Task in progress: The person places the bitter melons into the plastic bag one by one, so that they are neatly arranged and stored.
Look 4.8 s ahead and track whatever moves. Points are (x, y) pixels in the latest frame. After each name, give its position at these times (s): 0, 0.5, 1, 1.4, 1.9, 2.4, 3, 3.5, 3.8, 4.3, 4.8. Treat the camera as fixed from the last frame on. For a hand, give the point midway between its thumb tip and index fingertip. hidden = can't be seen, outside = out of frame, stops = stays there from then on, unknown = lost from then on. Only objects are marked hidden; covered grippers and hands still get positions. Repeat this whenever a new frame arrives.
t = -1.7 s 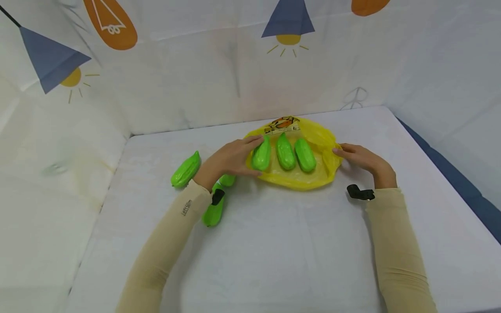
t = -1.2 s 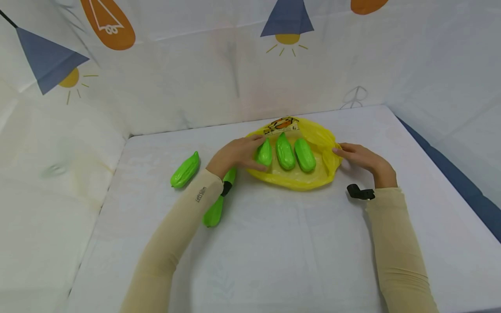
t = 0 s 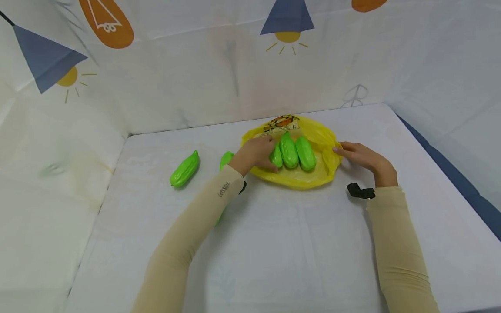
left hand: (278, 157) (279, 158) (280, 157) (280, 155) (280, 154) (273, 149) (254, 158) (239, 158) (221, 157) (204, 164) (193, 175)

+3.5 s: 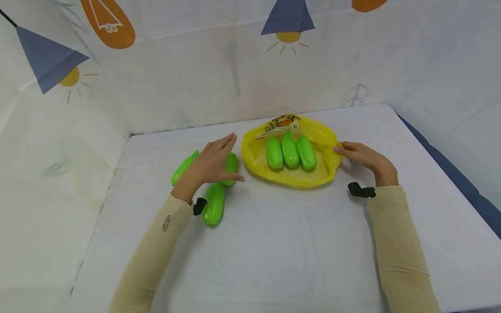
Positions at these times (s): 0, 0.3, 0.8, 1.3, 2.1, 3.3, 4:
green bitter melon: (184, 168) (184, 168) (184, 168) (189, 169) (185, 170) (171, 164) (202, 160)
left hand: (240, 158) (222, 156) (205, 163) (194, 174) (184, 174) (173, 167) (206, 164)

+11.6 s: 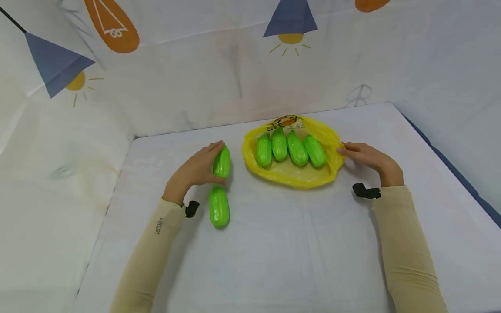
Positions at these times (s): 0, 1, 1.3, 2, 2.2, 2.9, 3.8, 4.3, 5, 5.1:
green bitter melon: (222, 163) (223, 154) (231, 150) (270, 141) (273, 141) (282, 144) (279, 141) (277, 141) stops
left hand: (225, 164) (226, 154) (235, 150) (275, 142) (278, 142) (285, 144) (280, 141) (276, 141) (262, 146) (260, 146)

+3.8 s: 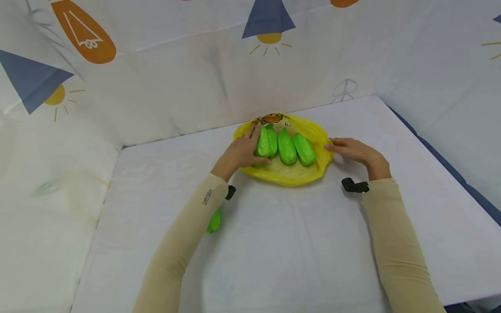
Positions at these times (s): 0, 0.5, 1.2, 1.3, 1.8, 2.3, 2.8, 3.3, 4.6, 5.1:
green bitter melon: (214, 220) (214, 220) (214, 220) (214, 220) (214, 220) (214, 220) (214, 220) (214, 220) hidden (205, 209)
left hand: (266, 141) (262, 141) (246, 148) (245, 148) (230, 163) (224, 182) (224, 194) (219, 203) unknown

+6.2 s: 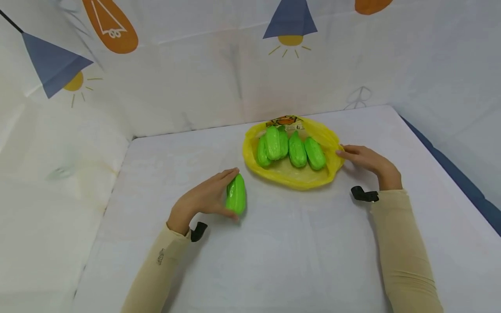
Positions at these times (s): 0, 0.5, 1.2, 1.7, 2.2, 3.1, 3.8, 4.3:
green bitter melon: (236, 195) (251, 177) (266, 162) (270, 157) (286, 146) (289, 154) (288, 152) hidden
left hand: (238, 194) (252, 177) (268, 161) (275, 156) (290, 145) (290, 151) (296, 155) unknown

